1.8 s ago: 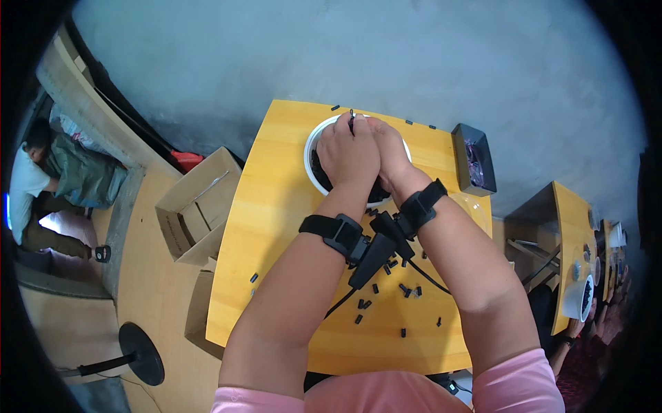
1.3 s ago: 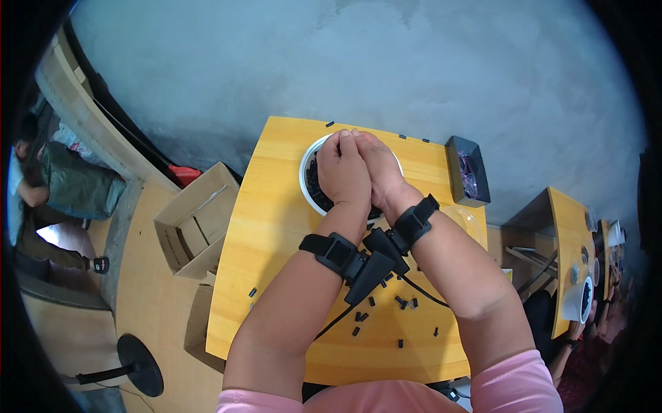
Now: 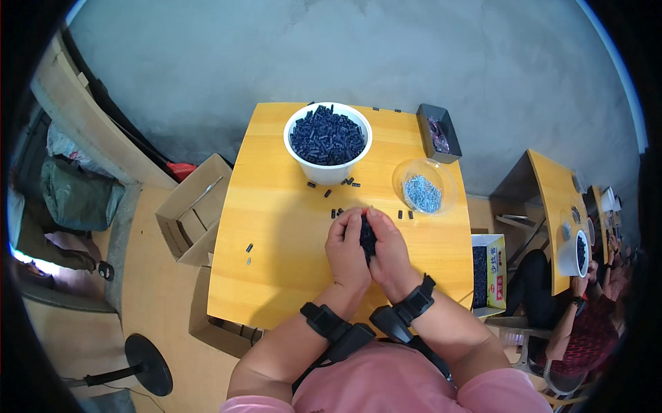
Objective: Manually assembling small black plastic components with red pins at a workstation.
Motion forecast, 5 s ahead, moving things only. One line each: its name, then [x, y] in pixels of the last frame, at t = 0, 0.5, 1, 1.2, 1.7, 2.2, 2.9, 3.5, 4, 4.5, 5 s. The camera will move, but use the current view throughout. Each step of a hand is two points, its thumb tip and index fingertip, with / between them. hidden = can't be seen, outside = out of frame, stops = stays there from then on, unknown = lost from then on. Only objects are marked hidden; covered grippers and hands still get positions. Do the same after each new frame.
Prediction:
handful of black plastic components: [367, 236] [353, 247] [358, 248] [359, 242] [341, 244] [338, 239] [348, 238] stops
left hand: [353, 214]/[358, 209] [348, 234]/[351, 228] [346, 243]/[355, 217] [353, 244]/[357, 215] [304, 217]/[320, 194] [321, 199]/[302, 176] [323, 200]/[310, 181] [329, 218]/[320, 194] [346, 269]/[326, 223] [354, 292]/[335, 231] [352, 285]/[333, 235]
right hand: [373, 209]/[363, 209] [360, 229]/[353, 228] [365, 231]/[355, 228] [367, 232]/[360, 227] [359, 240]/[355, 228] [347, 243]/[351, 225] [336, 277]/[338, 253] [389, 301]/[386, 288] [396, 305]/[395, 292] [405, 294]/[405, 284] [401, 291]/[399, 283]

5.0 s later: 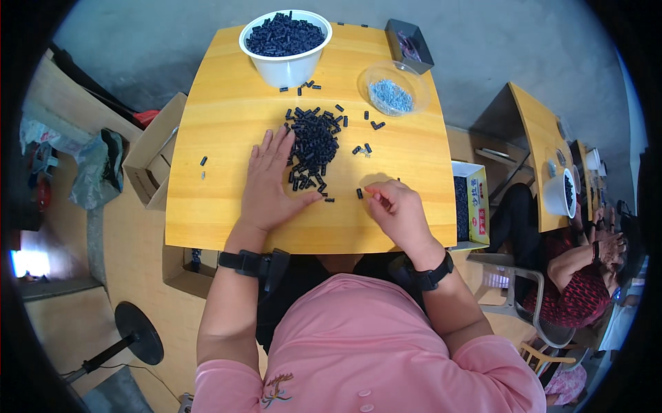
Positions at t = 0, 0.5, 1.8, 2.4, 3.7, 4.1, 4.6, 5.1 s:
small black plastic sleeve: [359, 193] [359, 193] [359, 193] [359, 193] [359, 187] [345, 199] [331, 211] [316, 223]
left hand: [317, 193]/[291, 133] [290, 170]/[273, 136] [285, 167]/[278, 146] [285, 168]/[279, 149] [314, 202]/[313, 197] [325, 206]/[323, 201] [322, 219]/[326, 215] [318, 226]/[317, 219]
right hand: [374, 200]/[372, 190] [425, 191]/[425, 188] [410, 181]/[412, 177] [379, 167]/[377, 165] [362, 191]/[362, 183] [350, 202]/[352, 194] [328, 225]/[326, 215] [341, 198]/[341, 191]

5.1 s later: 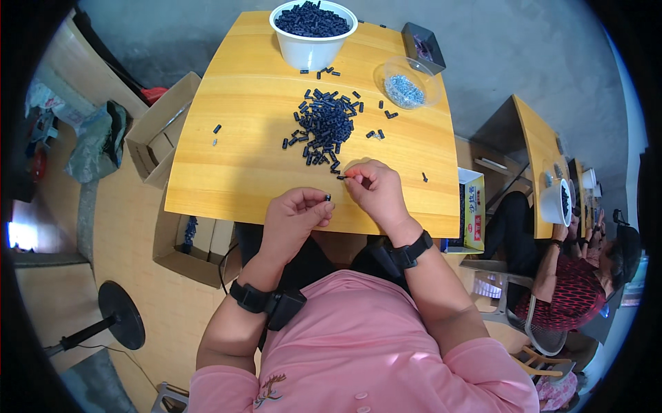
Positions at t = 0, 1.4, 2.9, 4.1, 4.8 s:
small black plastic sleeve: [328, 197] [323, 192] [355, 220] [364, 226] hidden
small black plastic insert: [341, 178] [353, 176] [363, 222] [368, 228] hidden
left hand: [328, 204]/[326, 197] [320, 196]/[325, 192] [352, 221]/[358, 222] [361, 227]/[366, 227] [357, 228]/[360, 227]
right hand: [350, 181]/[351, 174] [363, 180]/[363, 175] [374, 222]/[369, 215] [384, 229]/[378, 223] [376, 229]/[370, 225]

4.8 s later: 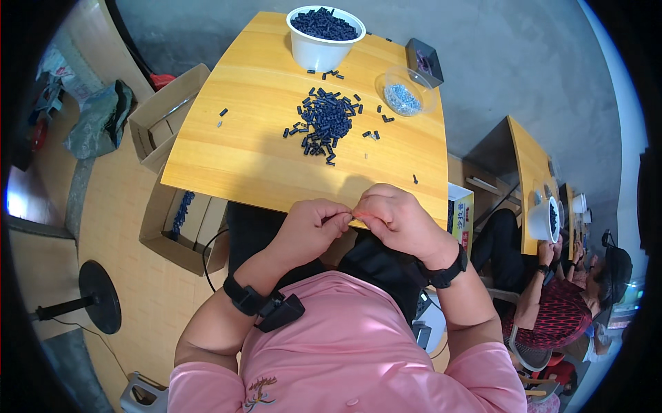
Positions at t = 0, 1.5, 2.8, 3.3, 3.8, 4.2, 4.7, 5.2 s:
left hand: [347, 218]/[350, 219] [338, 217]/[349, 226] [327, 227]/[335, 229] [328, 223]/[337, 227] [183, 209]/[194, 213] [161, 208]/[163, 202] [292, 183]/[296, 175] [304, 190]/[309, 186]
right hand: [366, 219]/[360, 213] [344, 231]/[346, 215] [335, 238]/[343, 231] [332, 234]/[341, 230] [335, 230]/[346, 226] [336, 226]/[347, 225] [341, 224]/[347, 219] [342, 164]/[341, 163]

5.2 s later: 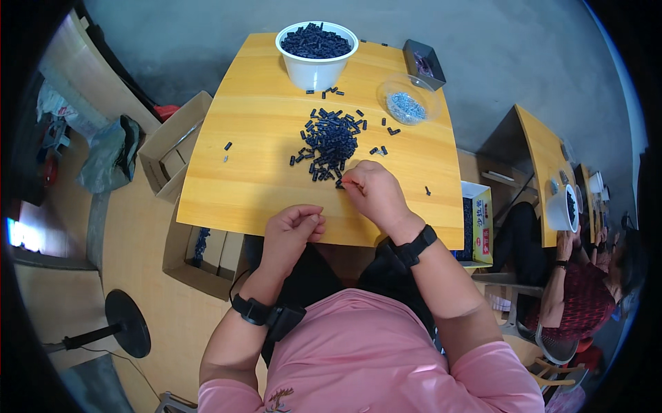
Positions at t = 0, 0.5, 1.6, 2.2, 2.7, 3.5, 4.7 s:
small black plastic sleeve: [339, 187] [339, 187] [349, 188] [351, 214] [349, 220] [344, 219] [334, 214]
left hand: [316, 216]/[320, 210] [320, 215]/[323, 210] [325, 207]/[328, 203] [342, 217]/[345, 207] [344, 223]/[345, 209] [343, 226]/[342, 200] [332, 216]/[336, 217]
right hand: [350, 185]/[349, 183] [347, 181]/[346, 181] [354, 193]/[355, 190] [358, 218]/[358, 209] unknown

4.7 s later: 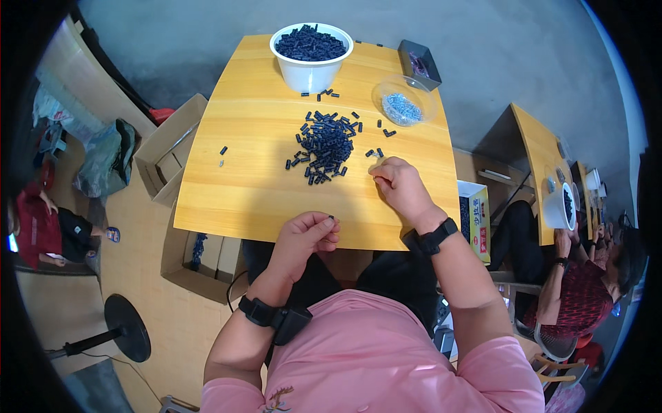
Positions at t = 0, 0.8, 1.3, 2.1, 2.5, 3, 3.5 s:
small black plastic sleeve: [331, 217] [339, 219] [352, 226] [352, 230] [347, 223] [339, 214] [346, 222]
tiny metal spring: [371, 173] [364, 200] [357, 223] [354, 225] [352, 216] [343, 211] hidden
left hand: [328, 219]/[333, 220] [337, 223]/[342, 222] [351, 233]/[353, 228] [351, 238]/[353, 227] [336, 226]/[339, 219] [330, 216]/[334, 210] [342, 225]/[345, 219]
right hand: [381, 179]/[375, 176] [372, 203]/[369, 197] [362, 221]/[358, 217] [359, 226]/[355, 223] [357, 219]/[355, 216] [348, 214]/[345, 209] [350, 217]/[349, 213]

